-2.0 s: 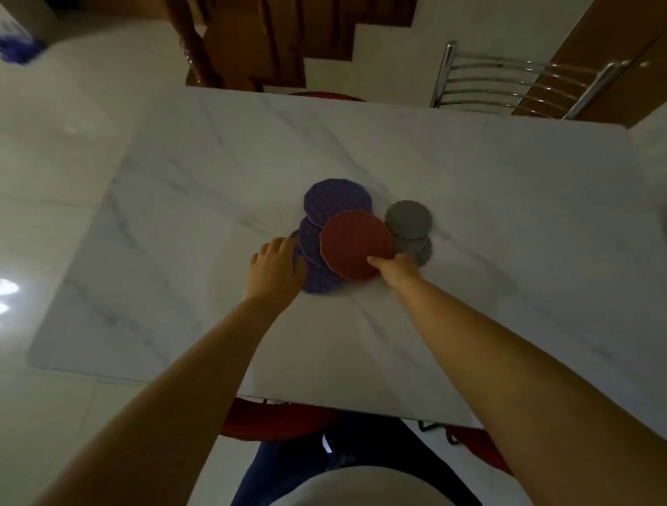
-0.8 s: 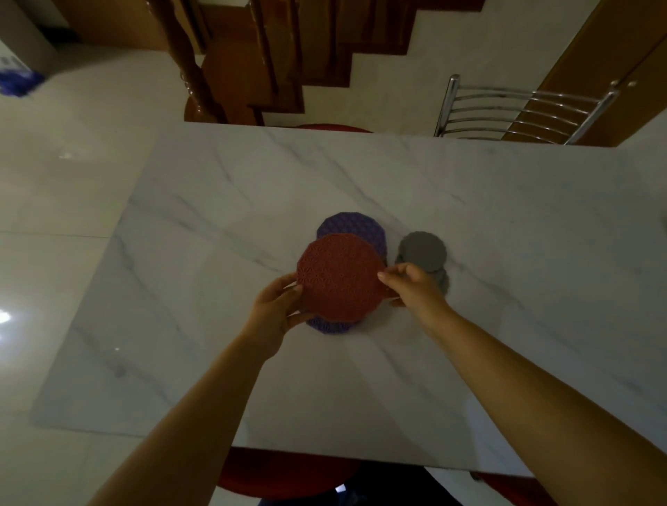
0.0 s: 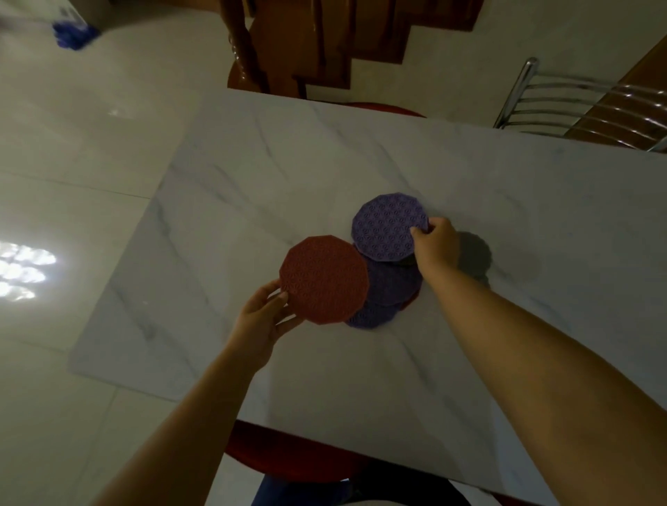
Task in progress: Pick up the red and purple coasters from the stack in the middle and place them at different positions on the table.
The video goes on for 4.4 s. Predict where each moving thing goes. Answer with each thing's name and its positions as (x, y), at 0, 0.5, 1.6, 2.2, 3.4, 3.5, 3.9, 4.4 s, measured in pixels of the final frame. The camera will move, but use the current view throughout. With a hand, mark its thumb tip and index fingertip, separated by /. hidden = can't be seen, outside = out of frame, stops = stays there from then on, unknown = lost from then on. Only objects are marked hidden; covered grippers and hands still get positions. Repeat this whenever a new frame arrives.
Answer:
purple polygonal coaster: (390, 227) (393, 256) (371, 299) (347, 287) (336, 290) (332, 291) (320, 298) (298, 312)
purple polygonal coaster: (392, 281) (392, 281) (392, 281) (392, 281) (394, 267) (390, 267) (379, 274) (319, 313)
small gray scalloped coaster: hidden hidden (400, 243) (400, 243) (477, 271) stops
left hand: (285, 297)/(289, 283) (309, 290)/(314, 278) (329, 307)/(335, 293) (306, 305)/(311, 288) (296, 312)/(302, 294) (294, 313)/(299, 296) (282, 320)/(288, 303) (278, 326)/(284, 310)
right hand: (413, 224)/(424, 225) (436, 256)/(437, 251) (412, 284)/(414, 275) (410, 249)/(421, 262) (390, 267)/(418, 248) (383, 273)/(419, 250) (413, 251)/(421, 253) (390, 275)/(386, 275)

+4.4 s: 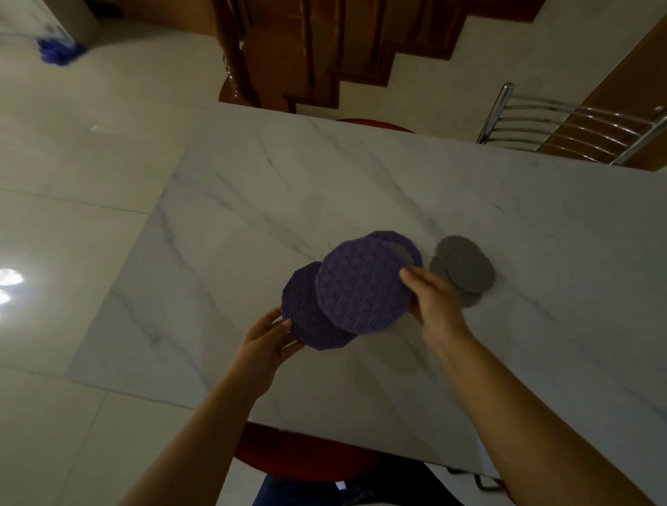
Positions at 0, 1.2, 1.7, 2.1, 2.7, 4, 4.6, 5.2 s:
purple polygonal coaster: (364, 285) (331, 306) (331, 302) (346, 300) (349, 301) (319, 300) (311, 307) hidden
purple polygonal coaster: (400, 295) (400, 295) (400, 295) (400, 295) (400, 295) (411, 257) (366, 292) (349, 310)
small gray scalloped coaster: (402, 254) (388, 262) (391, 263) (459, 264) (481, 273) stops
left hand: (289, 324)/(295, 309) (290, 327)/(296, 308) (291, 326)/(297, 307) (303, 322)/(311, 304) (305, 321)/(311, 304) (279, 322)/(285, 304) (294, 322)/(300, 303) (301, 318)/(313, 303)
right hand: (397, 272)/(394, 272) (399, 265)/(402, 258) (389, 270)/(413, 254) (473, 263)/(483, 262) (412, 281)/(423, 269) (436, 245)/(435, 242) (399, 281)/(399, 273) (385, 302)/(391, 287)

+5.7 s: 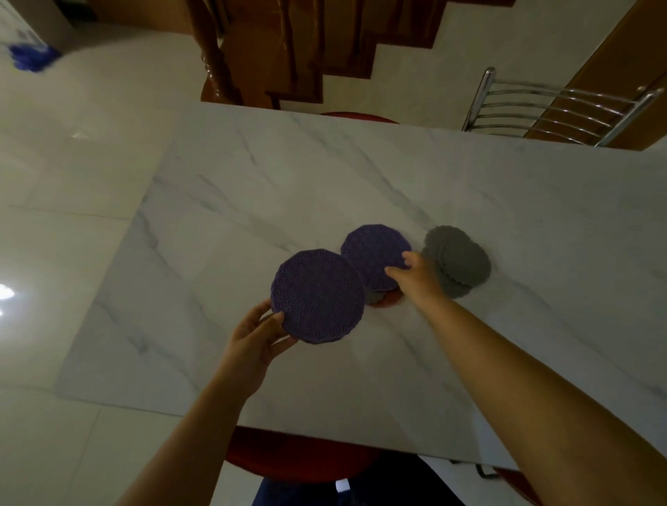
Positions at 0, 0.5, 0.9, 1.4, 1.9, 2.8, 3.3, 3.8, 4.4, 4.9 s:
purple polygonal coaster: (318, 295) (310, 290) (319, 288) (304, 291) hidden hidden hidden hidden hidden hidden
purple polygonal coaster: (376, 257) (377, 255) (388, 224) (353, 287) (335, 303) (292, 309) (313, 308) (301, 310) (297, 316) (296, 317)
red polygonal coaster: (389, 298) (389, 298) (389, 298) (389, 298) (389, 298) (389, 298) (389, 298) (371, 274) (367, 275) (375, 281)
small gray scalloped coaster: (372, 296) (372, 296) (372, 296) (372, 296) (372, 296) (367, 283) (476, 280) stops
left hand: (280, 319)/(282, 303) (274, 318)/(276, 301) (284, 313)/(285, 296) (305, 311)/(311, 292) (291, 321)/(301, 307) (254, 335)/(261, 317) (273, 330)/(280, 313) (262, 334)/(270, 317) (259, 342)/(265, 322) (256, 343)/(264, 322)
right hand: (384, 267)/(401, 254) (388, 255)/(412, 236) (424, 215)/(420, 206) (389, 274)/(387, 267) (371, 284)/(372, 272) (381, 280)/(389, 269) (478, 278)/(511, 274) (375, 281)/(401, 243) (378, 290)/(410, 245) (409, 253)/(409, 243)

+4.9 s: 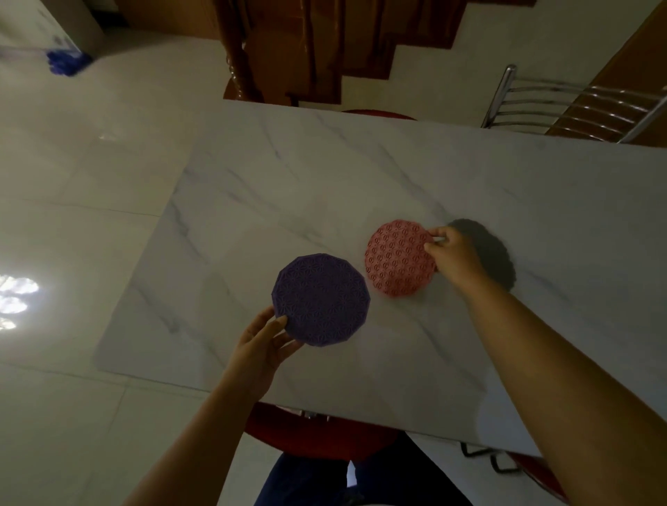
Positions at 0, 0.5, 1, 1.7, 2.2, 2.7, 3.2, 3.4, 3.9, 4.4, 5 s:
purple polygonal coaster: (321, 298) (318, 296) (358, 341) hidden hidden (653, 374) (654, 320) (642, 326) (653, 325) (648, 346) outside
red polygonal coaster: (400, 258) (371, 334) (425, 418) outside outside outside outside outside outside stops
left hand: (284, 322)/(290, 304) (314, 319)/(323, 300) (353, 365)/(367, 351) outside/(620, 472) outside/(650, 430) outside outside (654, 356)/(666, 339) outside (642, 372)/(630, 345) (536, 382)/(535, 358)
right hand: (428, 242)/(427, 233) (423, 289)/(420, 275) (470, 360)/(470, 344) outside outside outside outside outside outside outside outside

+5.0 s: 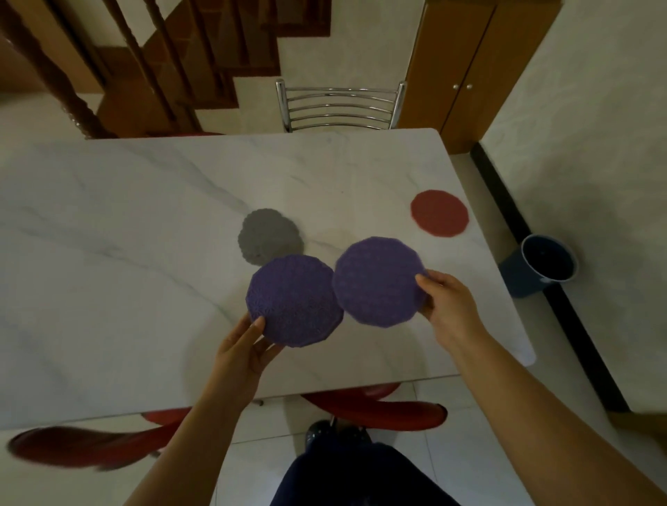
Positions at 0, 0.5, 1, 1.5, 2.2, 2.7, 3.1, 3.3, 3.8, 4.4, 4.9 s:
purple polygonal coaster: (293, 300) (276, 318) (279, 323) (209, 327) (67, 339) (142, 341) (141, 340) (136, 341) (124, 341) stops
purple polygonal coaster: (380, 282) (391, 329) stops
left hand: (261, 319)/(267, 302) (243, 345)/(248, 325) (245, 353)/(251, 331) (159, 360)/(175, 342) outside/(10, 349) outside outside outside outside outside outside
right hand: (416, 277)/(415, 273) (417, 327)/(424, 326) (388, 302)/(385, 290) (224, 309)/(224, 300) (82, 318)/(82, 313) (150, 334)/(159, 329) (153, 337)/(170, 331) (153, 342)/(169, 328) outside/(28, 317) outside outside

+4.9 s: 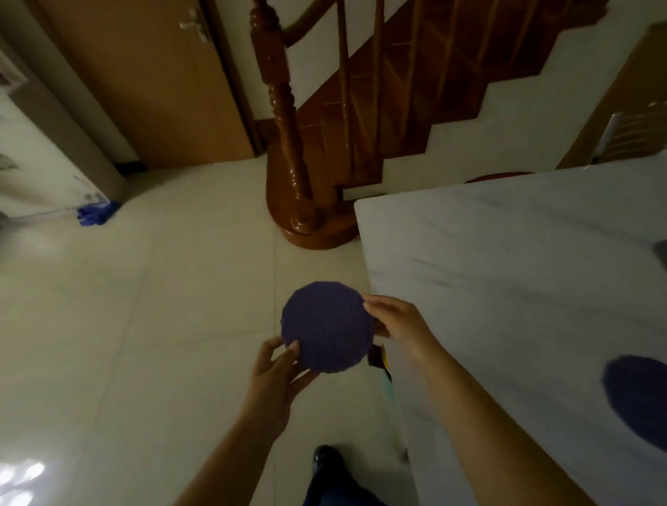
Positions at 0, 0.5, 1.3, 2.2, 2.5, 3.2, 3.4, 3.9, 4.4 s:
purple polygonal coaster: hidden hidden (406, 196) (400, 203) (404, 203) (411, 188) (414, 171) (411, 130) (472, 124)
purple polygonal coaster: (328, 327) (384, 248) (421, 232) (414, 299) stops
left hand: (298, 349)/(297, 343) (350, 236)/(354, 239) (391, 187)/(403, 195) (384, 191)/(390, 189) (388, 190)/(394, 189) (393, 173)/(401, 177) (396, 155)/(406, 162) (401, 120)/(412, 125) (467, 110)/(476, 114)
right hand: (364, 304)/(356, 297) (416, 243)/(417, 234) (439, 252)/(448, 254) (411, 323)/(419, 327) (410, 325)/(421, 333) (444, 264)/(455, 269) (442, 184)/(456, 191) (423, 132)/(437, 134) (486, 132)/(492, 139)

